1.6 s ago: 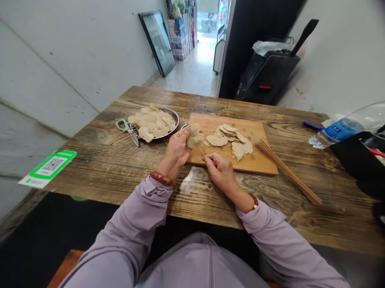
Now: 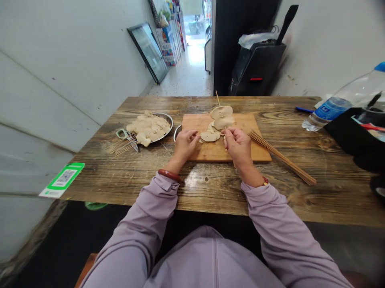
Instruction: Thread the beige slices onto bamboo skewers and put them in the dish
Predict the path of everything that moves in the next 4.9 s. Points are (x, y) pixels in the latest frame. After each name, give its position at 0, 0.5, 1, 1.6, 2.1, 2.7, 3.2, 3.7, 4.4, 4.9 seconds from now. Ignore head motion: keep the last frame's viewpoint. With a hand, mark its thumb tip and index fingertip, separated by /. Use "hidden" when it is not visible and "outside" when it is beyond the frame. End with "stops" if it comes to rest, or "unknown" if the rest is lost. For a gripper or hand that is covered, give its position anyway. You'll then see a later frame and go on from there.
bamboo skewer with beige slices: (223, 119) (220, 121) (215, 122) (194, 143) stops
oval beige slice: (210, 137) (210, 136) (199, 132) (171, 126) (166, 125) (167, 125) (167, 126) (170, 126) stops
left hand: (200, 136)/(200, 135) (203, 139)/(203, 136) (200, 136)/(197, 135) (172, 126)/(170, 125) (169, 124)/(166, 124) (171, 125)/(167, 125) (171, 125)/(167, 124) (173, 126)/(171, 126) stops
right hand: (225, 128)/(222, 134) (221, 129)/(218, 136) (217, 133)/(215, 138) (200, 153)/(200, 158) (199, 157)/(201, 164) (200, 156)/(201, 162) (199, 156)/(201, 163) (199, 156)/(202, 163) (200, 155)/(201, 160) (200, 155)/(200, 159)

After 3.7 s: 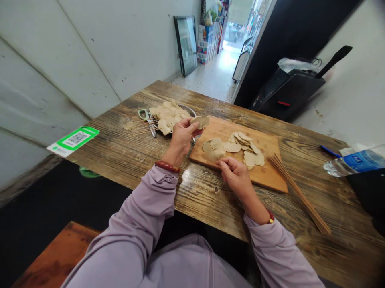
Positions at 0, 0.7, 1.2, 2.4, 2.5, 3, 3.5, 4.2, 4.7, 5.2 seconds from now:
oval beige slice: (200, 122) (202, 124) (200, 124) (202, 125) (203, 126) (204, 125) (206, 125) (208, 127) (210, 129) (211, 127)
left hand: (201, 122)/(198, 122) (201, 125)/(200, 124) (199, 123)/(196, 124) (201, 126)/(198, 131) (202, 126)/(199, 132) (202, 124)/(201, 125) (205, 125)/(203, 125) (209, 126)/(205, 127) (210, 130)/(207, 131) (212, 125)/(210, 128)

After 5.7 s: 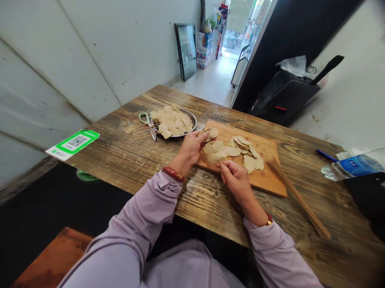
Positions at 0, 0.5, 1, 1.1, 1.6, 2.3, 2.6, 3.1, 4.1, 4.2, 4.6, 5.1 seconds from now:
bamboo skewer with beige slices: (215, 151) (216, 151) (220, 147) (219, 147) (216, 145) (211, 141) (211, 140) (216, 139) (211, 150) stops
oval beige slice: (211, 134) (213, 137) (217, 134) (218, 133) (210, 131) (205, 128) (205, 128) (212, 125) (205, 140) stops
oval beige slice: (233, 151) (233, 151) (233, 151) (233, 151) (233, 151) (233, 151) (235, 149) (233, 149) (198, 126) stops
left hand: (214, 131)/(211, 133) (217, 136)/(214, 137) (216, 133)/(215, 135) (217, 135)/(214, 135) (211, 129)/(208, 132) (229, 154)/(226, 149) (229, 152)/(227, 148) (227, 145)/(222, 143) (196, 127)/(194, 123) stops
right hand: (219, 164)/(215, 168) (220, 165)/(216, 169) (224, 160)/(220, 164) (224, 159)/(220, 164) (224, 161)/(218, 164) (216, 161)/(212, 163) (216, 161)/(212, 163) (219, 159)/(215, 160) (218, 166)/(215, 172) stops

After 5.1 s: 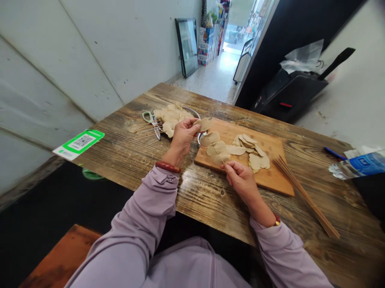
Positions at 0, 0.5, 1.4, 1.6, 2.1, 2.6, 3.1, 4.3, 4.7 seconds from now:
left hand: (204, 126)/(199, 123) (206, 127)/(201, 124) (209, 131)/(205, 124) (210, 132)/(205, 124) (208, 128)/(205, 124) (210, 131)/(205, 130) (211, 130)/(209, 130) (206, 127)/(203, 130) (203, 130)/(201, 131)

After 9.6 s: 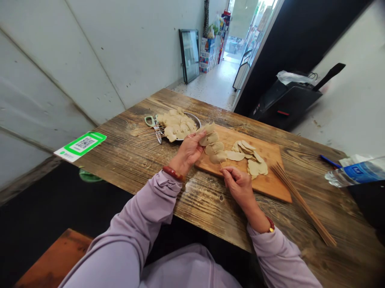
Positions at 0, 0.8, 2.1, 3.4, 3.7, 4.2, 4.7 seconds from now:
bamboo skewer with beige slices: (214, 146) (213, 146) (214, 148) (212, 149) (212, 149) (219, 143) (221, 142)
oval beige slice: (210, 138) (210, 140) (212, 140) (209, 142) (209, 142) (217, 135) (217, 135)
oval beige slice: (208, 129) (208, 130) (210, 130) (207, 133) (207, 134) (216, 127) (217, 125)
left hand: (209, 130)/(207, 130) (209, 131)/(207, 131) (210, 132)/(211, 133) (210, 132)/(208, 134) (210, 133)/(207, 136) (206, 124)/(209, 133) (224, 141)/(223, 142)
right hand: (223, 170)/(219, 174) (225, 170)/(219, 168) (224, 170)/(217, 167) (223, 170)/(217, 169) (223, 171)/(217, 169) (228, 166)/(221, 166) (226, 163)/(220, 167)

